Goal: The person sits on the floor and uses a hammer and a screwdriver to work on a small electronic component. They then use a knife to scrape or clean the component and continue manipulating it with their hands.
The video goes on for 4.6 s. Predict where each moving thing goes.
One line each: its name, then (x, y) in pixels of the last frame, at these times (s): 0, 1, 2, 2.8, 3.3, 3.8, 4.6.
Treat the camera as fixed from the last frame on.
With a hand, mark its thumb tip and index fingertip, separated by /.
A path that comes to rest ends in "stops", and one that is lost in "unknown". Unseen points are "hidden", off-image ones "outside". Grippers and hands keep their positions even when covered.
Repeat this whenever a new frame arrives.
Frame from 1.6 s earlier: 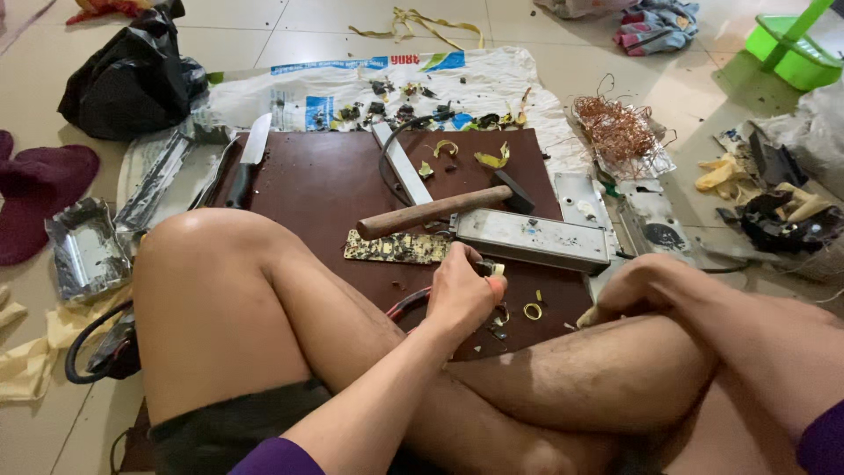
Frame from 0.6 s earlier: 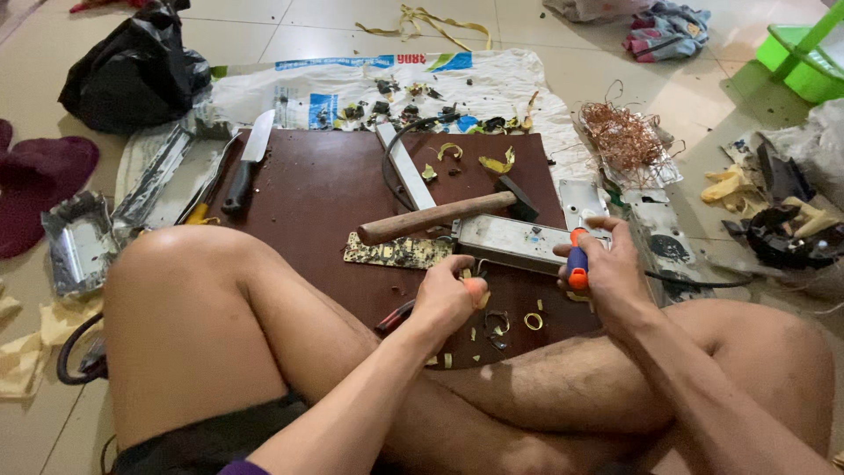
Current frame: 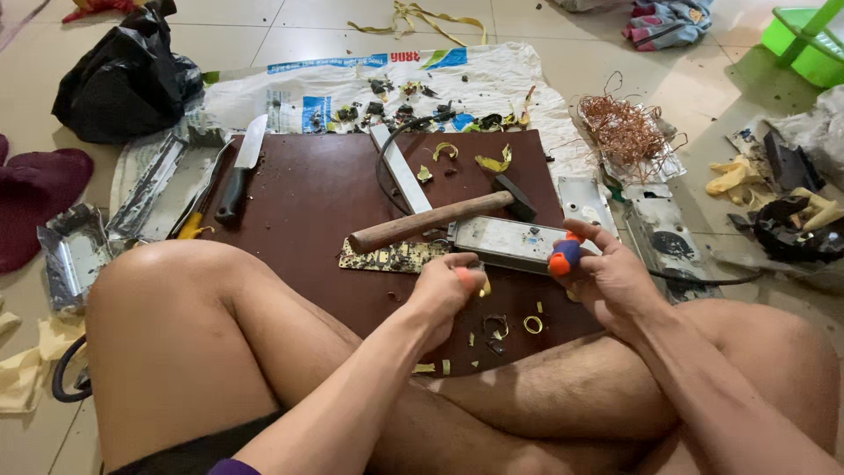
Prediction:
small yellow-taped ring component: (484, 285) (491, 234) (503, 227) (500, 228) stops
blue and orange screwdriver: (566, 255) (596, 209) (529, 164) (508, 169) (501, 176) (491, 189) hidden
wooden-handled hammer: (437, 219) (437, 219) (437, 219) (437, 219) (421, 209) (446, 181) (471, 216)
left hand: (482, 290)/(477, 261) (487, 234)/(491, 218) (493, 242)/(504, 228) (494, 243)/(502, 227) (437, 221)/(432, 207) (451, 213)/(443, 221) (474, 266)/(454, 307)
right hand: (573, 275)/(572, 223) (571, 224)/(566, 224) (518, 194)/(532, 190) (510, 214)/(521, 196) (505, 221)/(516, 203) (501, 223)/(511, 198) (507, 227)/(517, 202)

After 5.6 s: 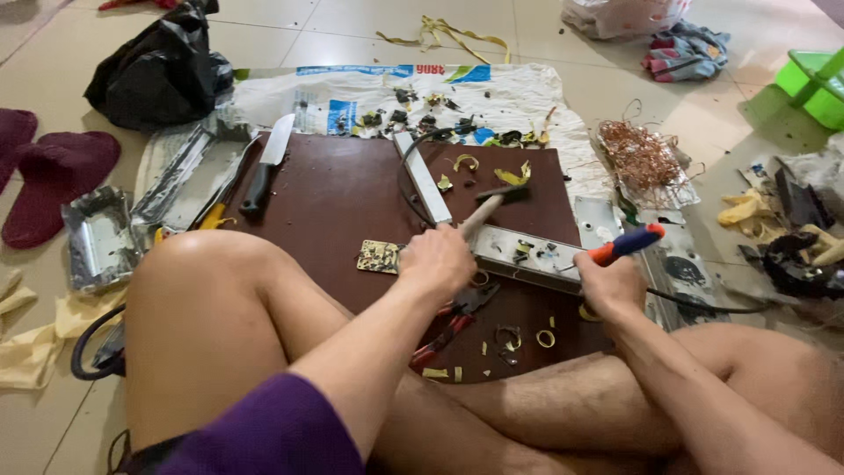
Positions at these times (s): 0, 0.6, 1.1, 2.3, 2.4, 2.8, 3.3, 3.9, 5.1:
small yellow-taped ring component: (522, 249) (532, 251) (490, 302) (496, 309) (496, 309) (473, 280) (511, 307) (512, 304) (509, 294)
blue and orange screwdriver: (617, 248) (600, 279) (656, 359) stops
wooden-handled hammer: (471, 227) (423, 254) stops
left hand: (466, 251)/(446, 251) (473, 286)/(462, 270) (504, 309)/(502, 290) (501, 306)/(496, 322) (501, 306)/(499, 321) (475, 268)/(479, 285) (518, 307)/(500, 307) (515, 312)/(512, 305) (506, 293)/(511, 302)
right hand: (581, 260)/(593, 270) (515, 256)/(533, 254) (494, 316)/(492, 311) (502, 312)/(500, 319) (501, 309)/(499, 316) (542, 293)/(536, 295) (519, 297)/(509, 298) (519, 312)/(514, 318) (527, 302)/(521, 289)

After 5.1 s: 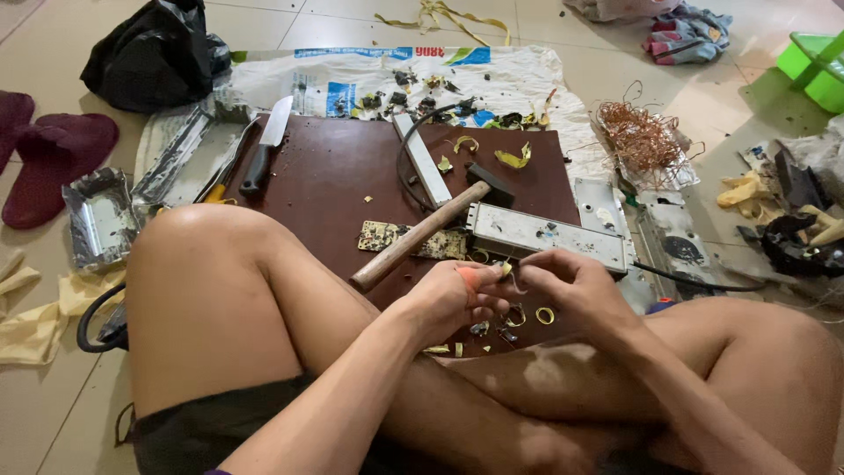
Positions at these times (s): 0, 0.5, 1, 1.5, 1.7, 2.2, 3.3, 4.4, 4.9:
left hand: (505, 267)/(510, 277) (508, 275)/(510, 280) (511, 284)/(502, 283) (506, 277)/(501, 275) (506, 291)/(501, 278) (514, 278)/(500, 279) (518, 271)/(520, 282) (503, 279)/(506, 286) (501, 285)/(504, 289)
right hand: (525, 275)/(520, 264) (521, 272)/(516, 272) (513, 270)/(500, 284) (507, 270)/(492, 301) (513, 278)/(495, 304) (507, 280)/(491, 304) (516, 263)/(505, 294) (515, 270)/(512, 291) (505, 282)/(512, 300)

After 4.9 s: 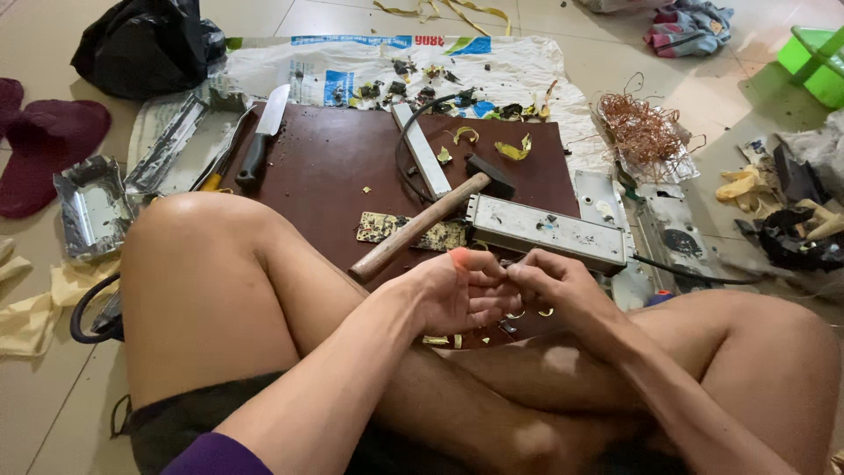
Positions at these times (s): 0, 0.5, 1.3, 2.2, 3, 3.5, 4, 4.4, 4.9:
small yellow-taped ring component: (506, 268) (506, 269) (504, 277) (520, 276) (519, 278) (516, 276) (555, 250) (555, 249) (526, 259)
left hand: (503, 278)/(506, 282) (500, 274)/(502, 278) (493, 275)/(500, 279) (526, 272)/(505, 274) (507, 291)/(509, 273) (507, 287)/(509, 269) (464, 291)/(443, 271) (464, 283)/(445, 269) (431, 277)/(409, 270)
right hand: (507, 274)/(513, 293) (512, 273)/(512, 293) (500, 283)/(488, 282) (521, 280)/(520, 262) (518, 295)/(524, 272) (512, 294)/(514, 261) (552, 258)/(548, 241) (566, 247)/(559, 243) (532, 248)/(526, 252)

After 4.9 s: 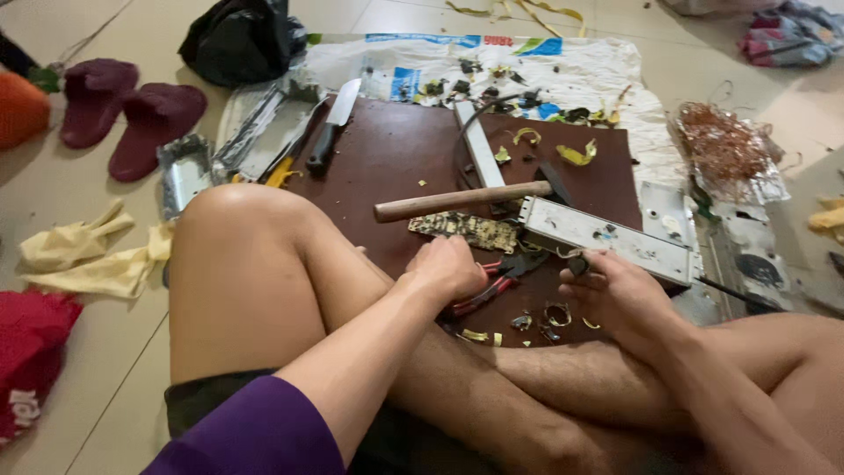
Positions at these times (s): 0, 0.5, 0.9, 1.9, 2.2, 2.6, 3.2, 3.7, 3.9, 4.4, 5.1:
small yellow-taped ring component: (578, 264) (461, 258) (368, 209) (454, 221) (558, 261) (559, 268) (561, 264) (565, 265) stops
thin narrow-bladed knife: hidden hidden hidden (367, 95) (504, 195) (552, 252) (563, 255) (569, 262) (567, 264) (579, 262) (576, 263)
left hand: (477, 271)/(456, 262) (380, 179)/(381, 185) (287, 201)/(270, 199) (374, 134)/(360, 132) (485, 235)/(493, 210) (536, 252)/(541, 261) (556, 259)/(567, 259) (560, 274)/(569, 263) (568, 281)/(576, 262) (563, 273)/(576, 256) (563, 280)/(574, 261)
right hand: (585, 253)/(578, 257) (463, 242)/(460, 244) (355, 194)/(369, 196) (460, 209)/(454, 209) (568, 252)/(562, 257) (568, 271)/(559, 260) (565, 265)/(554, 254) (570, 270)/(563, 254) (567, 270)/(558, 259) (576, 272)/(569, 258) (574, 272)/(567, 260)

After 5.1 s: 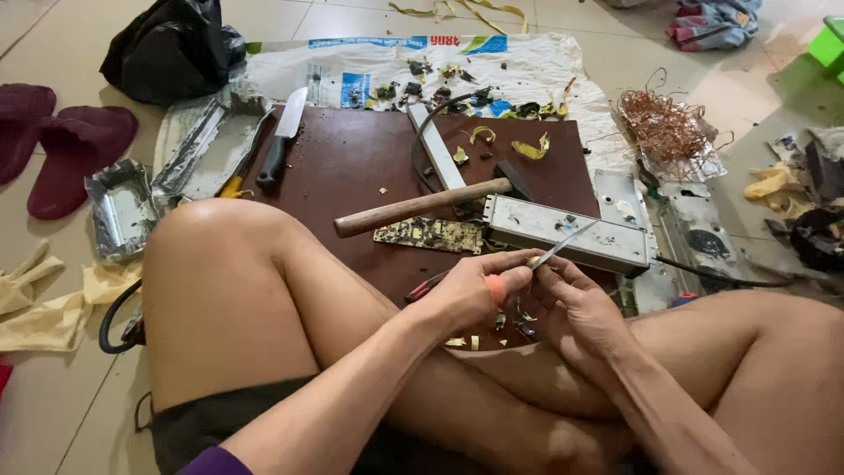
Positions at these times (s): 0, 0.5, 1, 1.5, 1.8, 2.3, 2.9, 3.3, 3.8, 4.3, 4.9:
small yellow-taped ring component: (534, 263) (533, 265) (535, 264) (531, 260) (535, 264) (534, 268) (533, 264) (533, 265) (525, 269) (534, 264) (517, 274)
thin narrow-bladed knife: (541, 259) (537, 261) (542, 259) (532, 251) (534, 254) (535, 261) (535, 257) (533, 255) (520, 260) (496, 238) (488, 241)
left hand: (531, 277)/(539, 257) (527, 279)/(535, 260) (533, 277)/(540, 260) (520, 262)/(521, 247) (526, 267)/(519, 256) (530, 276)/(530, 263) (521, 267)/(527, 260) (520, 269)/(526, 262) (509, 267)/(518, 261) (492, 239)/(502, 238) (521, 287)/(514, 282)
right hand: (540, 267)/(532, 256) (536, 267)/(531, 255) (536, 269)/(536, 255) (529, 264)/(532, 253) (530, 267)/(540, 253) (528, 273)/(539, 255) (526, 273)/(540, 258) (528, 271)/(539, 256) (516, 278)/(531, 260) (527, 270)/(543, 255) (506, 286)/(517, 262)

